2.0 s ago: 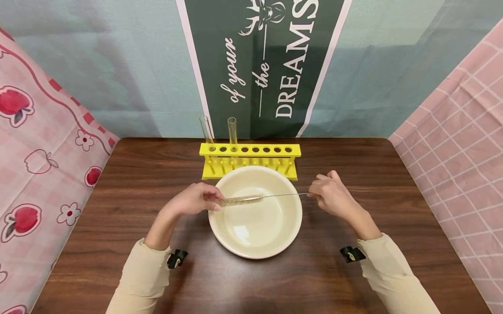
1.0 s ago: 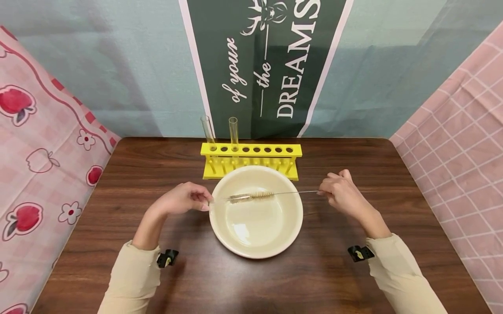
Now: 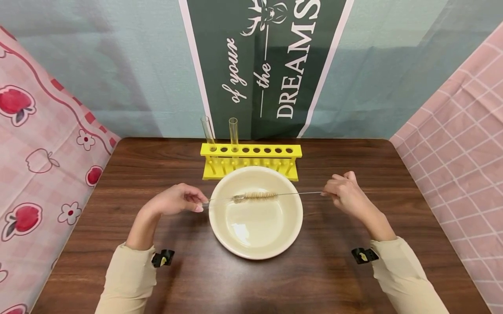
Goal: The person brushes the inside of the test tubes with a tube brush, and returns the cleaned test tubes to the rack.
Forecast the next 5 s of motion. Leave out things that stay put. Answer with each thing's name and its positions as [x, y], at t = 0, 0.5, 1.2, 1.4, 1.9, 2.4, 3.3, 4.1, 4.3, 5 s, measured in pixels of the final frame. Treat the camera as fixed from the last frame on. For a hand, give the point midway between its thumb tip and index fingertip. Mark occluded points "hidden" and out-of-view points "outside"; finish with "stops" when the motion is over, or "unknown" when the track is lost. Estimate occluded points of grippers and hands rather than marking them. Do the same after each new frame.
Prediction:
clear glass test tube: [204, 205] [201, 206] [199, 206] [199, 206] [201, 203] [203, 204] [207, 204] [210, 202] [212, 202] [218, 201]
wire tube brush with tan bristles: [280, 194] [282, 195] [286, 197] [285, 197] [286, 194] [286, 196] [281, 196] [276, 196] [273, 195] [259, 197]
left hand: [207, 208] [204, 210] [203, 209] [204, 209] [205, 206] [207, 207] [209, 208] [214, 206] [215, 206] [222, 205]
right hand: [333, 194] [334, 196] [341, 197] [338, 198] [340, 198] [340, 199] [332, 199] [327, 201] [323, 200] [309, 200]

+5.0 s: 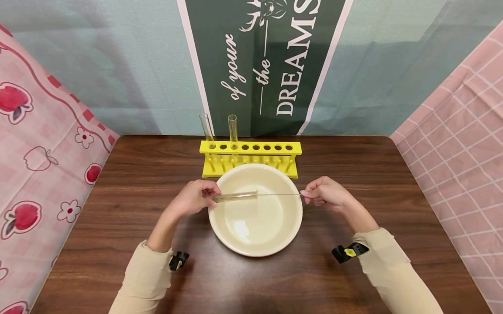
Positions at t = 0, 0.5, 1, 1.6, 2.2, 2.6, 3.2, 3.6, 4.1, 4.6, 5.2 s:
clear glass test tube: [218, 199] [227, 199] [237, 198] [237, 198] [235, 197] [233, 197] [232, 197] [229, 197] [226, 199] [222, 199] [216, 201]
wire tube brush with tan bristles: [259, 194] [251, 197] [249, 199] [248, 200] [246, 198] [247, 197] [248, 196] [251, 196] [254, 196] [257, 196] [264, 196]
left hand: [221, 203] [231, 204] [242, 205] [242, 203] [239, 202] [238, 202] [237, 201] [234, 200] [229, 201] [225, 203] [218, 205]
right hand: [309, 198] [297, 200] [296, 203] [294, 208] [291, 205] [293, 205] [297, 204] [300, 203] [303, 202] [308, 202] [318, 203]

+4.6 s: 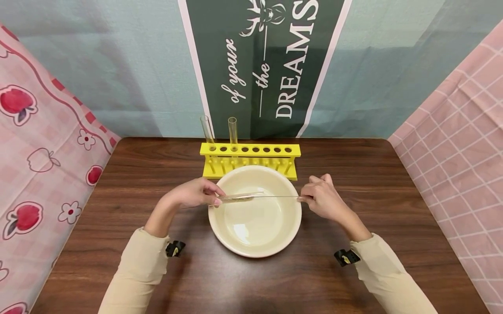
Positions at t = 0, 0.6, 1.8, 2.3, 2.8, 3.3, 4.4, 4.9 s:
clear glass test tube: [222, 200] [217, 202] [205, 205] [203, 205] [200, 206] [195, 207] [198, 204] [201, 202]
wire tube brush with tan bristles: [257, 197] [264, 197] [277, 198] [279, 199] [280, 200] stops
left hand: [225, 203] [219, 205] [206, 207] [205, 207] [202, 209] [198, 209] [202, 207] [204, 204]
right hand: [307, 203] [316, 204] [328, 207] [330, 209] [330, 209] [334, 210] stops

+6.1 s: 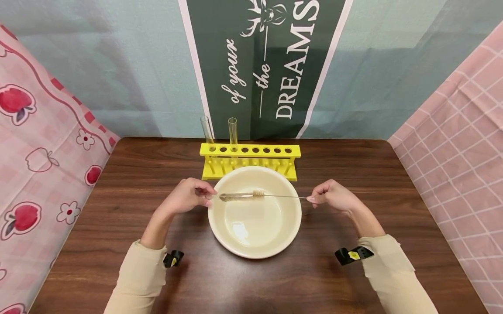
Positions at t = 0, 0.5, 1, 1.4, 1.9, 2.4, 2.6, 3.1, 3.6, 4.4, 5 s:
clear glass test tube: [215, 197] [221, 196] [224, 196] [225, 196] [228, 195] [233, 195] stops
wire tube brush with tan bristles: [266, 194] [261, 194] [256, 195] [253, 195] [249, 194] [243, 195] [243, 195] [244, 196] [245, 196] [249, 198] [250, 198]
left hand: [217, 202] [224, 200] [227, 200] [228, 202] [234, 200] [241, 200] stops
right hand: [319, 204] [313, 202] [304, 202] [301, 201] [297, 200] [292, 201] [292, 201] [293, 201] [294, 202] [297, 202] [299, 202]

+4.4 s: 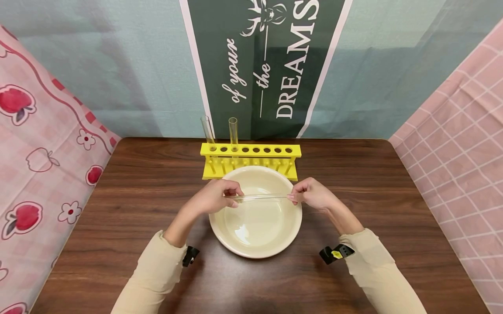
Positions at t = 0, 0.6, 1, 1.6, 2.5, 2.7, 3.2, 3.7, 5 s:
clear glass test tube: [236, 198] [234, 198] [233, 198] [230, 200] [220, 203] [219, 202] [216, 203] [212, 206] [197, 207]
wire tube brush with tan bristles: [249, 198] [251, 198] [252, 198] [256, 200] [259, 200] [261, 200] [264, 199] [269, 200] [277, 198]
left hand: [244, 204] [241, 203] [239, 203] [235, 204] [226, 206] [225, 206] [221, 207] [215, 209] [199, 210]
right hand: [298, 202] [300, 202] [302, 203] [307, 203] [312, 204] [313, 204] [317, 204] [323, 205] [330, 203]

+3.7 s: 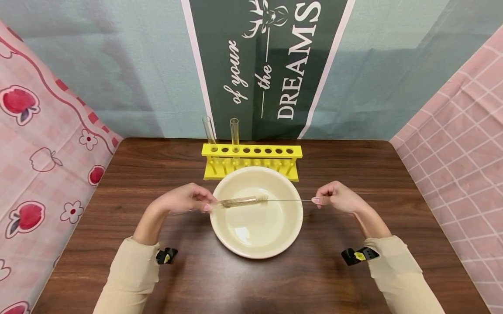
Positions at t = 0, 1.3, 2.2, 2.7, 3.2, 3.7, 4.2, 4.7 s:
clear glass test tube: [213, 206] [198, 208] [176, 202] [187, 192] [200, 182] [212, 169] [226, 155] [242, 145]
left hand: [216, 210] [200, 210] [179, 206] [190, 195] [204, 185] [215, 175] [228, 163] [246, 152]
right hand: [324, 206] [331, 204] [331, 205] [318, 208] [314, 210] [318, 207] [325, 203] [329, 203]

